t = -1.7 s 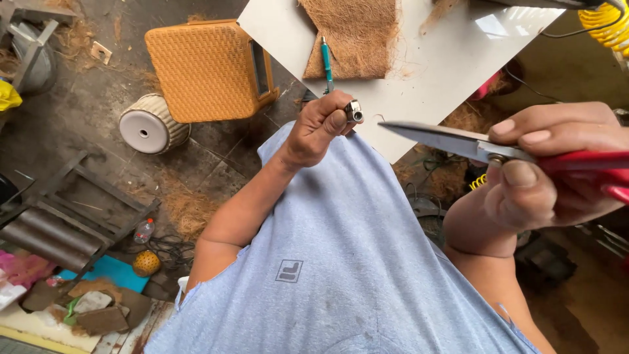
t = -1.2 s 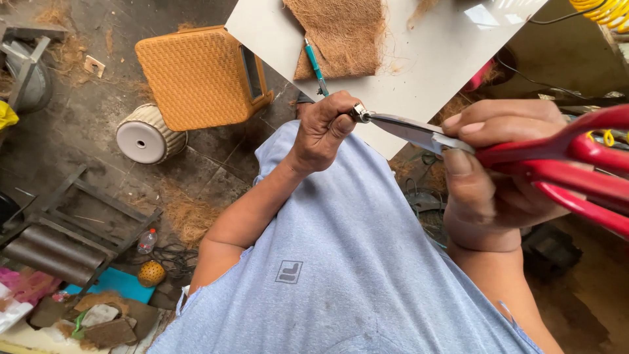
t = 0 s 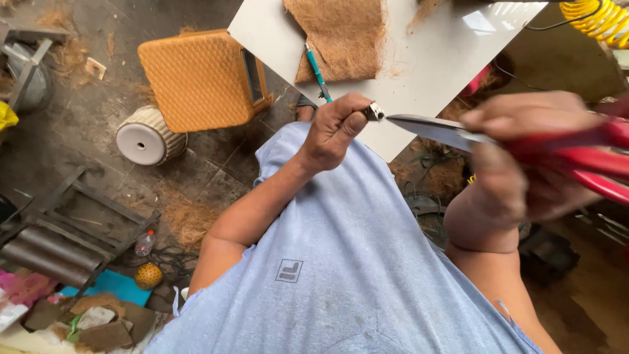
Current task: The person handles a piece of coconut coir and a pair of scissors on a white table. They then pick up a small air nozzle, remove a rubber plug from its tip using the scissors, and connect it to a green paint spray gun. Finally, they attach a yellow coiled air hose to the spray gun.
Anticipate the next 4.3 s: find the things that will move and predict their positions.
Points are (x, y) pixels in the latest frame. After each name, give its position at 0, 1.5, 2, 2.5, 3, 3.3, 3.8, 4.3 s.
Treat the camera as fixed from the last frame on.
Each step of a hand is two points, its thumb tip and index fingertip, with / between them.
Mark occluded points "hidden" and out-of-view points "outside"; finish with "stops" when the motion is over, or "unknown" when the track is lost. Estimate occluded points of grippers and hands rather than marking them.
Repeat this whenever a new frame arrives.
red-handled scissors: (496, 145) (525, 136) (458, 108) (433, 101) (400, 98) (399, 90) (393, 84) (393, 84)
teal air inflator with gauge, black hose and metal nozzle: (334, 101) (568, 154) (602, 150) outside (614, 185) (622, 205) (607, 284) outside
left hand: (362, 117)/(377, 116) (378, 149)/(393, 147) (388, 158)/(404, 147) (390, 158)/(403, 146) (418, 195)/(424, 180) (453, 217)/(452, 198) (506, 244)/(493, 231) (468, 304)/(450, 289)
right hand: (490, 135)/(497, 129) (515, 126)/(511, 125) (443, 112)/(440, 115) (418, 110)/(422, 114) (393, 100)/(400, 97) (392, 94)/(402, 88) (417, 139)/(419, 134) (341, 230)/(330, 231)

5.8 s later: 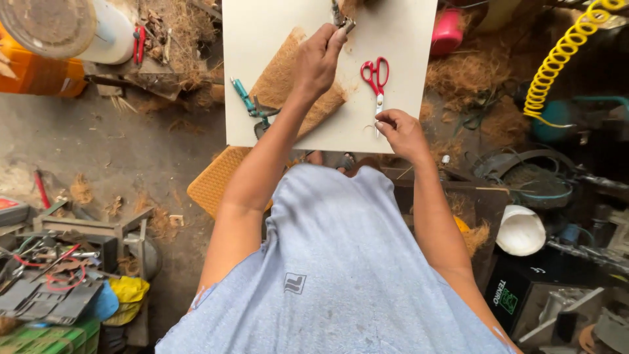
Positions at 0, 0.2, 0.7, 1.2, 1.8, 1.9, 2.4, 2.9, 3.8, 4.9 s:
teal air inflator with gauge, black hose and metal nozzle: (272, 113) (276, 106) (294, 110) (250, 83) stops
yellow coiled air hose: (560, 54) (560, 54) (560, 54) outside outside outside outside outside outside outside
left hand: (341, 30)/(337, 50) (342, 19)/(342, 26) (343, 51)/(341, 44) (345, 62)/(331, 38) outside outside outside outside unknown
right hand: (379, 124)/(376, 119) (383, 106)/(381, 101) (389, 61)/(387, 55) (319, 7)/(330, 2) outside (383, 8)/outside outside outside outside outside

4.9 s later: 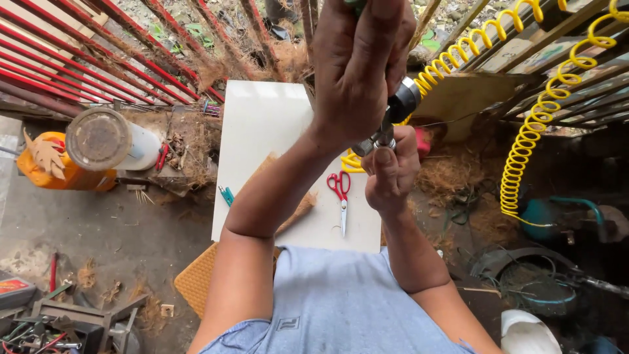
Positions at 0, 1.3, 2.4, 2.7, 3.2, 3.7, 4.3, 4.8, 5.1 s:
teal air inflator with gauge, black hose and metal nozzle: (227, 197) (227, 197) (265, 207) (259, 210) (250, 213) stops
green paint spray gun with metal cup: (378, 39) (450, 142) (427, 180) (349, 165) (328, 171) (326, 171) (334, 172) stops
yellow coiled air hose: (437, 69) (376, 134) (405, 140) (403, 145) (386, 144) (380, 146) (388, 148) stops
left hand: outside/(384, 36) (433, 160)/(447, 166) (306, 156)/(313, 140) (303, 175)/(307, 162) (298, 184)/(299, 172) (299, 184)/(298, 172) (302, 185)/(303, 173) stops
right hand: (383, 149)/(382, 147) (420, 151)/(425, 132) (408, 193)/(408, 172) (346, 184)/(341, 173) (324, 189)/(322, 178) (324, 191)/(323, 182) (330, 190)/(324, 171) (329, 192)/(323, 177) (330, 193)/(328, 182)

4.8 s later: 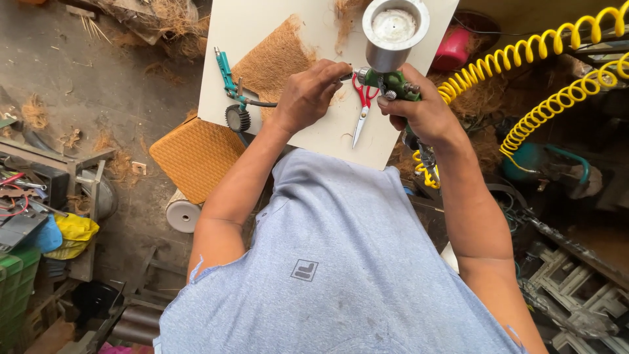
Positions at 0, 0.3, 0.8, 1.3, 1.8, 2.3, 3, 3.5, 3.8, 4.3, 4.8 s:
teal air inflator with gauge, black hose and metal nozzle: (264, 104) (264, 104) (264, 105) (267, 103) (291, 104) (302, 102) stops
green paint spray gun with metal cup: (389, 78) (390, 79) (390, 80) (418, 81) (520, 111) (508, 99) (480, 115) (512, 124) (523, 129) (534, 130) (520, 132)
yellow coiled air hose: (489, 65) (492, 64) (490, 67) (506, 58) (476, 67) (498, 61) (502, 53) (500, 62) (497, 63) stops
left hand: (336, 81)/(347, 69) (334, 82)/(346, 70) (335, 83)/(346, 70) (340, 81)/(348, 51) (375, 73)/(378, 53) (463, 103)/(473, 88) (450, 106)/(450, 99) (479, 127)/(479, 110) (474, 127)/(481, 127) (469, 130)/(470, 124) (483, 114)/(500, 111)
right hand: (379, 105)/(375, 80) (379, 106)/(380, 88) (379, 109)/(375, 81) (403, 109)/(396, 96) (491, 133)/(474, 120) (483, 124)/(485, 95) (449, 131)/(462, 109) (481, 145)/(480, 128) (492, 149)/(490, 132) (499, 149)/(488, 131) (488, 151)/(487, 132)

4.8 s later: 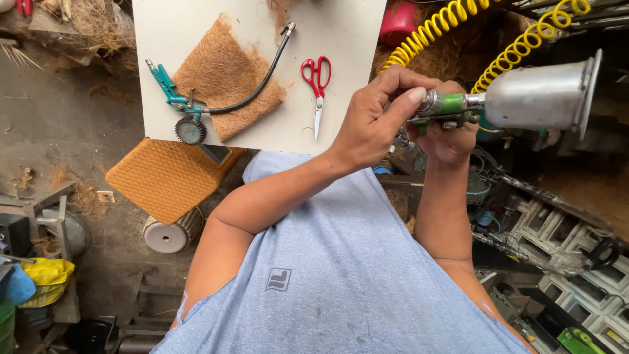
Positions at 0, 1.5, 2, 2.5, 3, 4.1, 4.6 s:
green paint spray gun with metal cup: (461, 103) (462, 104) (474, 113) (467, 122) (456, 116) (453, 107) (463, 101)
yellow coiled air hose: (423, 36) (420, 36) (423, 44) (421, 47) (417, 47) (413, 51) (405, 51)
left hand: (418, 93)/(434, 87) (395, 83)/(395, 92) (412, 131)/(434, 120) (425, 132)/(422, 134) (412, 115)/(412, 115) (373, 84)/(381, 87) (279, 48)/(275, 29)
right hand: (434, 127)/(431, 108) (434, 127)/(435, 108) (447, 136)/(439, 111) (443, 145)/(431, 128) (433, 140)/(424, 114) (432, 132)/(427, 107) (437, 128)/(437, 98)

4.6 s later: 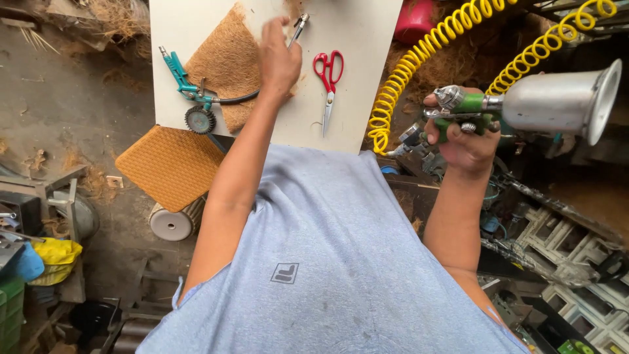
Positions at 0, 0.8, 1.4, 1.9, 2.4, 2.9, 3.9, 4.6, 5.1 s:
teal air inflator with gauge, black hose and metal nozzle: (244, 98) (252, 86) (221, 106) (231, 109) (233, 111) (233, 113) (213, 121) (27, 160) (5, 176)
green paint spray gun with metal cup: (480, 103) (409, 85) (358, 96) (352, 102) (347, 101) (362, 96) hidden hidden hidden
yellow coiled air hose: (423, 49) (478, 18) (425, 59) (421, 64) (424, 69) (424, 62) hidden outside outside
left hand: (293, 41)/(291, 21) (312, 55)/(309, 37) (303, 89)/(303, 85) (294, 90)/(299, 90) (289, 94)/(301, 88) (293, 102)/(300, 84) (282, 81)/(276, 60) (212, 110)/(198, 93) (82, 163)/(72, 143)
right hand: (451, 130)/(452, 99) (391, 111)/(384, 96) (342, 121)/(346, 117) (337, 126)/(347, 124) (337, 125)/(335, 110) (346, 120)/(345, 114) unknown

